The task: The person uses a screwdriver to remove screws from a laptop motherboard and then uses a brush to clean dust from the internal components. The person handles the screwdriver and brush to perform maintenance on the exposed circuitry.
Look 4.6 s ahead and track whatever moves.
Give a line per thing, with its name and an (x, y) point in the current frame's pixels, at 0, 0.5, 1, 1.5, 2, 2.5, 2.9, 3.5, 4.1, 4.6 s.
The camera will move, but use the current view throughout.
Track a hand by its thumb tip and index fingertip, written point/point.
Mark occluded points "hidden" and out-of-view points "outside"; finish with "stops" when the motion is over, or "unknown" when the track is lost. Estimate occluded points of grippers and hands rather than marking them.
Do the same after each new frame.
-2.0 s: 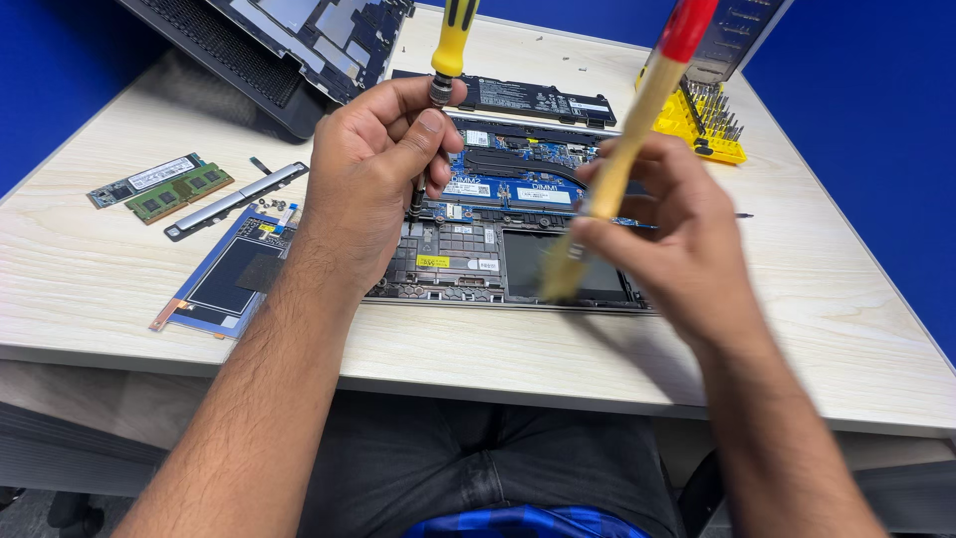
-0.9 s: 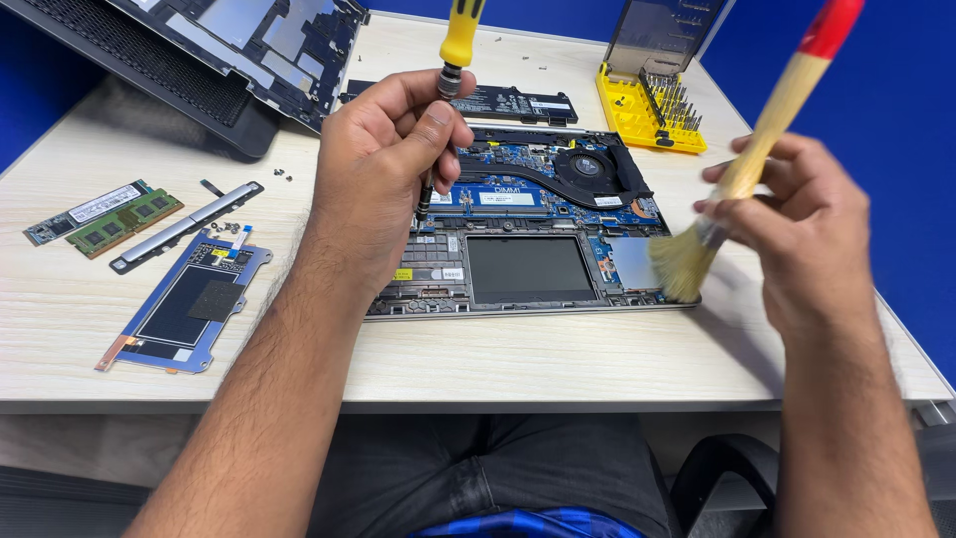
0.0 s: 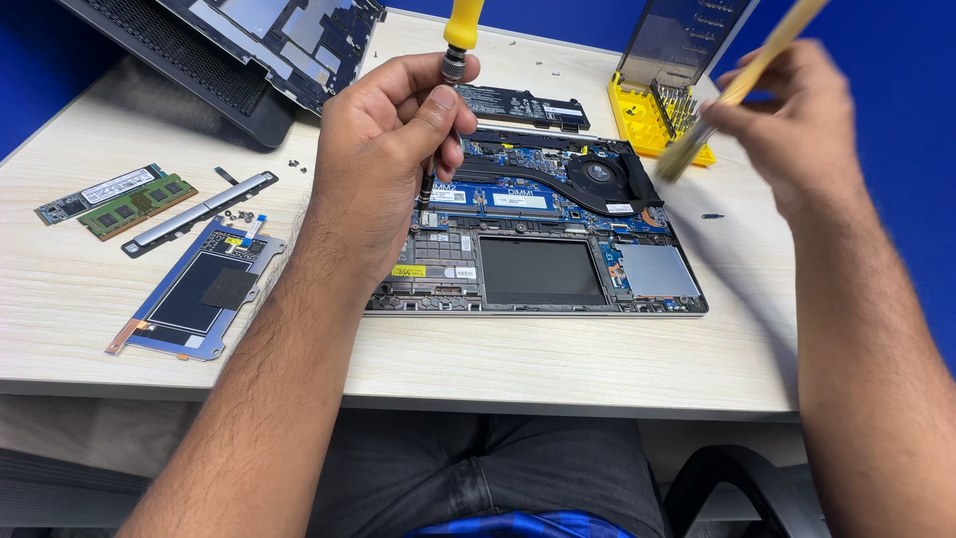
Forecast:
yellow and black screwdriver: (456, 57) (414, 58) (410, 57) (406, 64) (372, 60) (293, 44) (248, 37) (200, 35) (199, 42) (212, 48)
wooden paintbrush with red tip: (745, 82) (648, 10) (658, 45) (616, 43) (451, 29) (368, 23) (351, 38) (329, 62) (303, 114) (390, 166)
left hand: (453, 96)/(474, 70) (414, 96)/(435, 74) (411, 94)/(432, 69) (406, 99)/(427, 77) (374, 99)/(394, 74) (309, 82)/(323, 57) (269, 77)/(280, 44) (222, 73)/(235, 46) (222, 81)/(236, 50) (233, 87)/(246, 56)
right hand: (706, 107)/(736, 63) (599, 27)/(624, 3) (617, 72)/(637, 44) (574, 71)/(632, 20) (429, 58)/(473, 23) (365, 51)/(394, 6) (364, 67)/(372, 19) (351, 94)/(358, 45) (345, 166)/(332, 102) (409, 209)/(397, 137)

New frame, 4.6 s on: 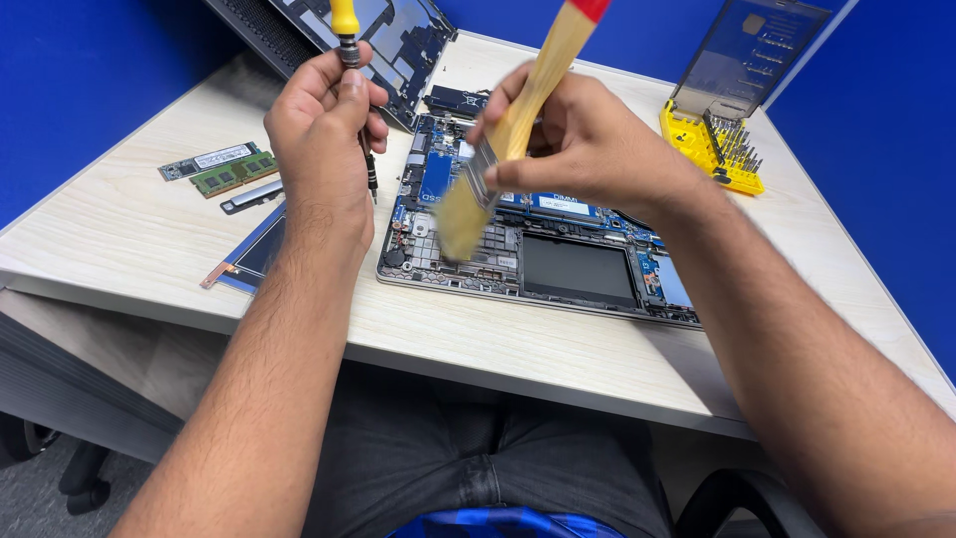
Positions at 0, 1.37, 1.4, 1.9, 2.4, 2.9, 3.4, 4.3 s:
yellow and black screwdriver: (348, 43) (435, 13) (436, 14) (423, 14) (519, 21) (580, 48) (600, 53) (590, 54)
wooden paintbrush with red tip: (517, 123) (639, 104) (621, 107) (625, 70) (768, 153) (788, 249) (804, 235) (804, 235)
left hand: (358, 75)/(372, 51) (440, 38)/(456, 23) (441, 36)/(457, 22) (427, 32)/(445, 21) (511, 50)/(530, 39) (578, 77)/(583, 68) (605, 80)/(612, 86) (578, 92)/(584, 87)
right hand: (492, 184)/(489, 123) (589, 114)/(640, 91) (569, 120)/(618, 95) (575, 87)/(612, 69) (730, 152)/(775, 125) (749, 233)/(800, 248) (624, 40)/(610, 54) (579, 59)/(573, 68)

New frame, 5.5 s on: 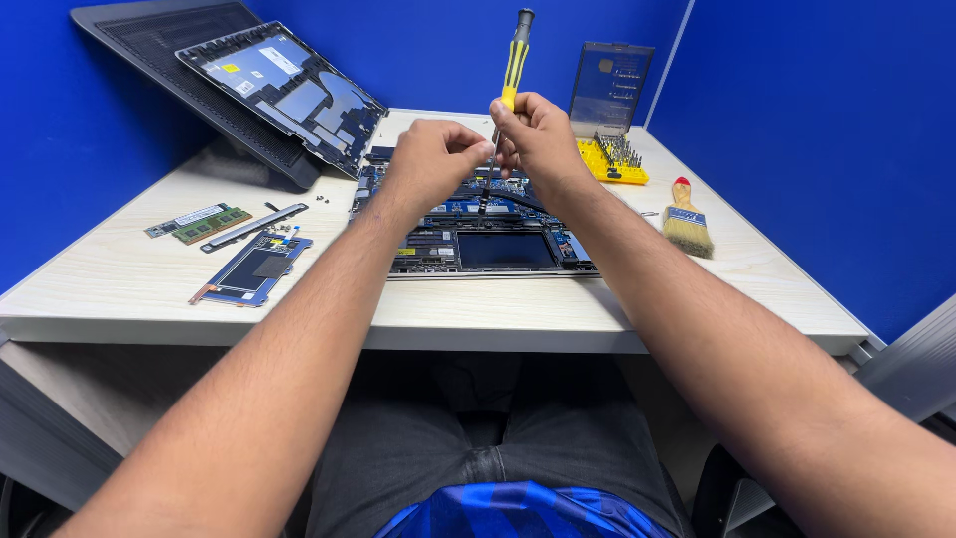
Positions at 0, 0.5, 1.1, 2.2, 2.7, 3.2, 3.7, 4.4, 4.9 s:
yellow and black screwdriver: (505, 108) (481, 136) (512, 151) (464, 112) (465, 114) (476, 87) (462, 72) (449, 76) (448, 78)
left hand: (487, 150)/(482, 148) (483, 186)/(481, 189) (467, 298)/(487, 309) (386, 308)/(412, 290) (437, 357)/(479, 378) (455, 112)/(450, 120) (453, 134)/(451, 125) (449, 142)/(447, 135) (448, 143)/(446, 138)
right hand: (493, 102)/(498, 118) (469, 138)/(472, 146) (499, 153)/(499, 165) (453, 117)/(454, 131) (456, 118)/(457, 130) (468, 93)/(463, 96) (455, 81)/(454, 67) (444, 88)/(445, 60) (443, 90)/(444, 63)

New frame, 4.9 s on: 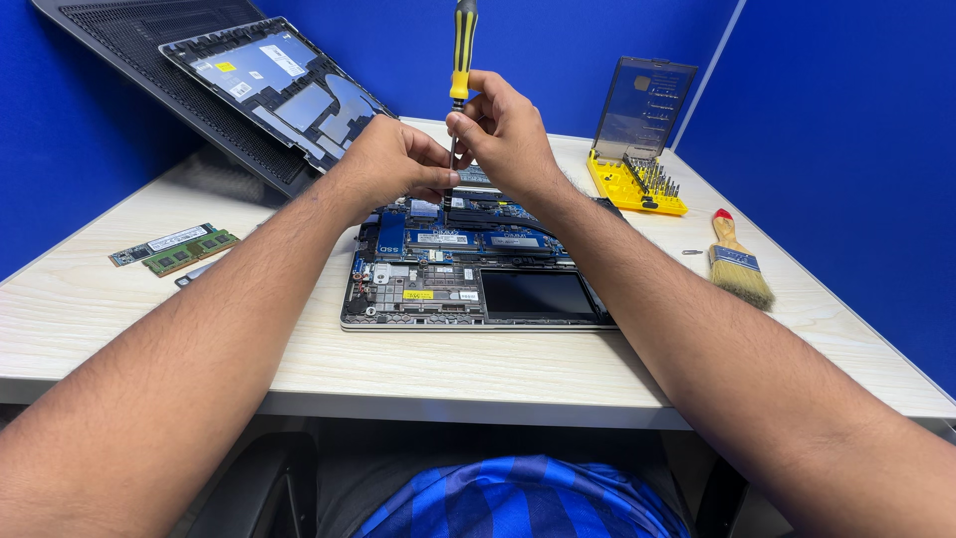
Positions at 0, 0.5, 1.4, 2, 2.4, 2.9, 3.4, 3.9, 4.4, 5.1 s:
left hand: (455, 176)/(453, 170) (456, 176)/(452, 171) (451, 172)/(452, 166) (442, 181)/(453, 169) (449, 189)/(446, 178) (451, 184)/(454, 172) (441, 185)/(459, 165) (448, 192)/(447, 180) (440, 190)/(452, 182) (442, 198)/(452, 184)
right hand: (452, 117)/(454, 86) (454, 115)/(447, 86) (434, 53)/(459, 33) (435, 58)/(436, 46) (444, 71)/(455, 49) (439, 99)/(451, 87) (443, 122)/(449, 107) (442, 140)/(449, 144) (444, 142)/(443, 146) (440, 145)/(436, 149)

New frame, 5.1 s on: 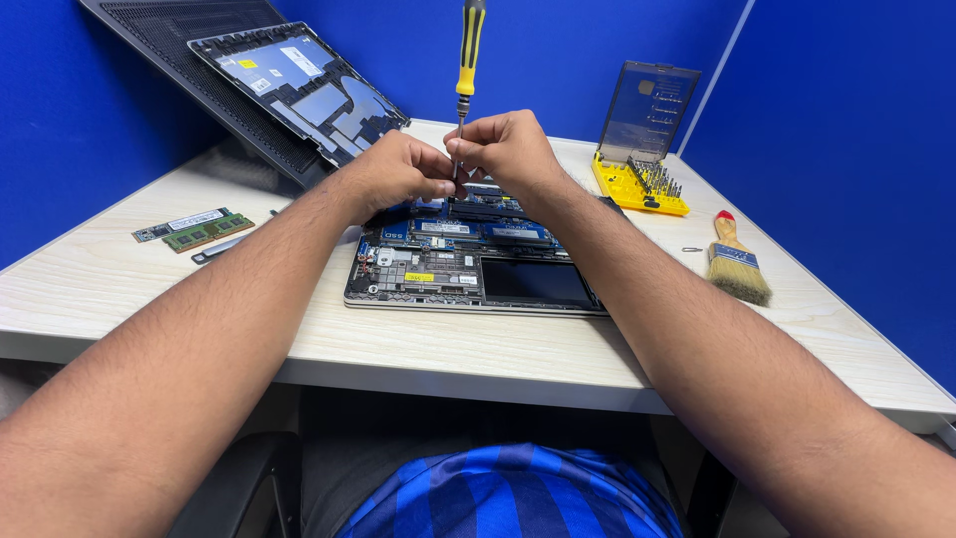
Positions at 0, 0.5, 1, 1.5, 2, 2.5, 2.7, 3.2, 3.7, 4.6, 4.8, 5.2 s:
yellow and black screwdriver: (465, 100) (467, 100) (460, 99) (461, 100) (455, 99) (464, 97) (488, 88) (528, 105) (534, 98) (536, 102) (536, 102) (522, 106)
left hand: (452, 193)/(462, 180) (459, 195)/(454, 182) (459, 199)/(449, 186) (451, 192)/(463, 179) (462, 201)/(443, 189) (459, 182)/(449, 178) (476, 179)/(470, 169) (517, 196)/(509, 188) (468, 148)/(468, 136) (324, 273)/(301, 217) (438, 202)/(429, 183) (502, 197)/(498, 188)
right hand: (451, 142)/(448, 146) (450, 141)/(453, 146) (453, 141)/(456, 128) (454, 138)/(460, 118) (448, 136)/(457, 137) (454, 132)/(464, 134) (476, 120)/(482, 124) (518, 136)/(524, 141) (521, 132)/(523, 137) (525, 135)/(527, 140) (523, 136)/(526, 141) (512, 140)/(516, 145)

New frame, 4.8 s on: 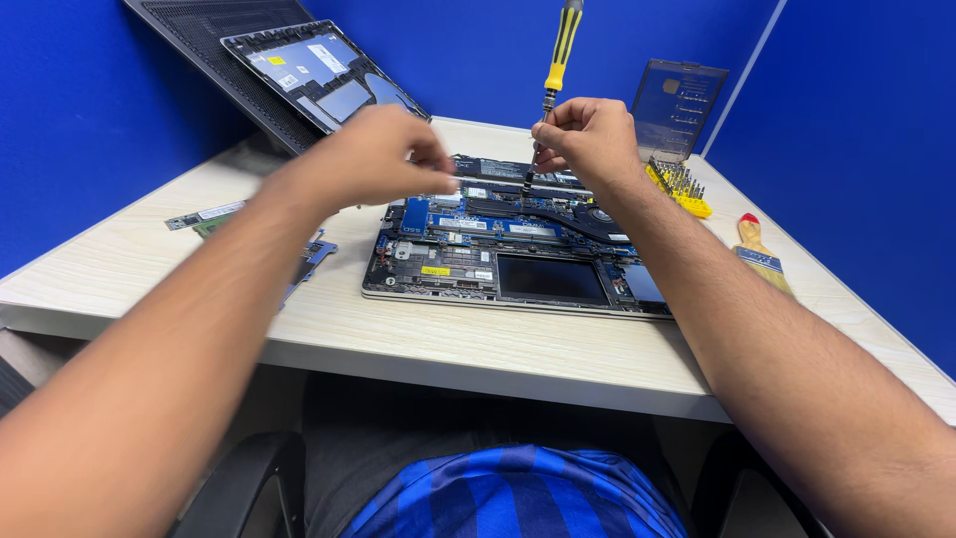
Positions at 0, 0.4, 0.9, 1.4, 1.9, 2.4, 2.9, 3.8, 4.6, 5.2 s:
yellow and black screwdriver: (551, 94) (536, 98) (537, 101) (537, 102) (538, 102) (534, 103) (533, 104) (537, 96) (531, 106) (525, 103)
left hand: (454, 193)/(444, 175) (515, 190)/(511, 181) (513, 192)/(509, 185) (516, 191)/(510, 185) (517, 191)/(508, 186) (516, 183)/(519, 181) (517, 179)/(531, 175) (521, 187)/(517, 185) (530, 198)/(502, 190) (519, 178)/(526, 151)
right hand: (537, 128)/(540, 133) (526, 132)/(530, 137) (526, 134)/(530, 139) (527, 135)/(530, 139) (528, 136)/(528, 141) (525, 142)/(524, 139) (521, 142)/(525, 144) (516, 77)/(543, 92) (516, 118)/(525, 114) (516, 142)/(523, 145)

